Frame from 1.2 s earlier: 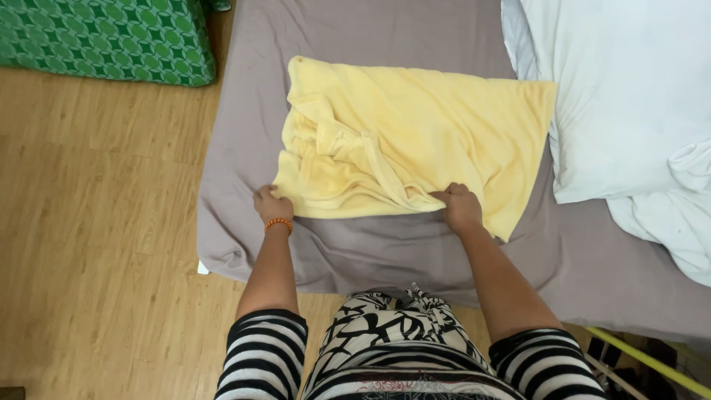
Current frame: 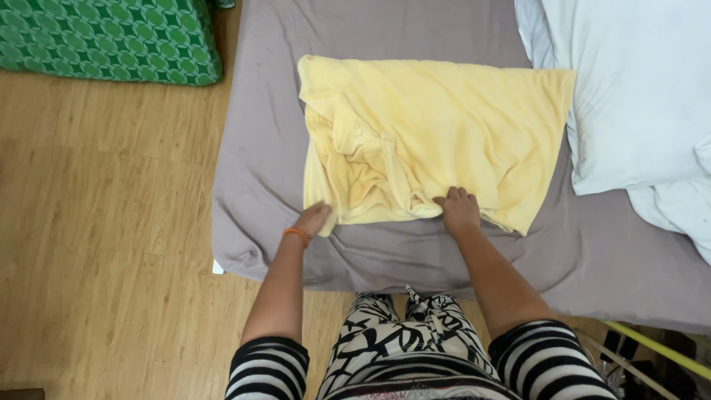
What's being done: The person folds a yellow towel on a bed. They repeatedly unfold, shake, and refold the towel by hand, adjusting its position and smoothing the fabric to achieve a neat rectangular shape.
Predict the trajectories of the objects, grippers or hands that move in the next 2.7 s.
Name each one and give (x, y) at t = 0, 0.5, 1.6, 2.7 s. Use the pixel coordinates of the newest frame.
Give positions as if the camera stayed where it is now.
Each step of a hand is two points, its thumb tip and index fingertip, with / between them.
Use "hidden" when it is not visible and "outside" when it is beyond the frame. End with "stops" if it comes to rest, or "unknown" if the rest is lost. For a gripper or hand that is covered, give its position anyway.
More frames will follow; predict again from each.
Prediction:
yellow towel: (433, 142) (434, 139) (439, 132) (459, 131)
left hand: (328, 207)/(323, 201) (339, 208)/(320, 185) (330, 201)/(315, 216) (321, 206)/(321, 210)
right hand: (447, 207)/(434, 200) (446, 208)/(435, 199) (403, 210)/(394, 193) (409, 223)/(396, 202)

